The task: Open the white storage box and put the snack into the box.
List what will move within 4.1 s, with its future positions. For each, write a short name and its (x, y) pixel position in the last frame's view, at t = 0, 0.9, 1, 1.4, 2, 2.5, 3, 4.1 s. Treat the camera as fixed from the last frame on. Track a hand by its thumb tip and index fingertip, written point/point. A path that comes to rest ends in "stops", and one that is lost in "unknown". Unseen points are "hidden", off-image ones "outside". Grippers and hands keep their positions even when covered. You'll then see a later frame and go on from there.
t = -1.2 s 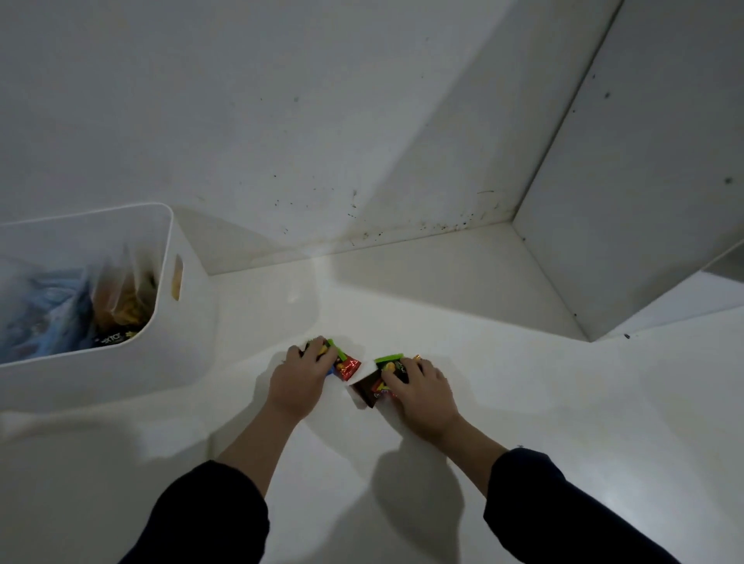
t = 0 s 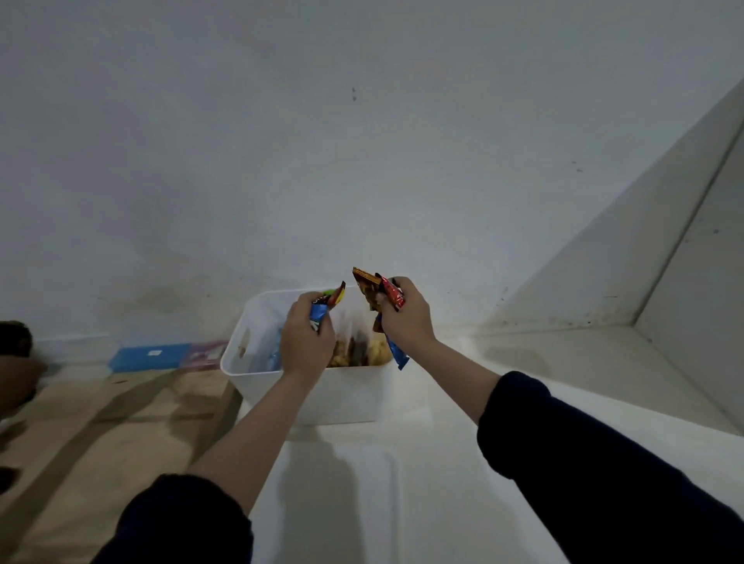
white storage box lid: (325, 507) (325, 507) (325, 507) (325, 507) (315, 537) (320, 445) (305, 339) (313, 328)
left hand: (324, 314)/(322, 297) (312, 329)/(314, 333) (300, 350)/(298, 352) (253, 501)/(222, 495) outside (255, 487)/(212, 470) (249, 363)/(222, 354) (261, 341)/(233, 330)
right hand: (385, 294)/(385, 291) (358, 313)/(361, 314) (364, 328)/(365, 325) (374, 466)/(387, 450) (395, 534)/(423, 525) (411, 450)/(441, 427) (382, 340)/(389, 349) (379, 329)/(394, 316)

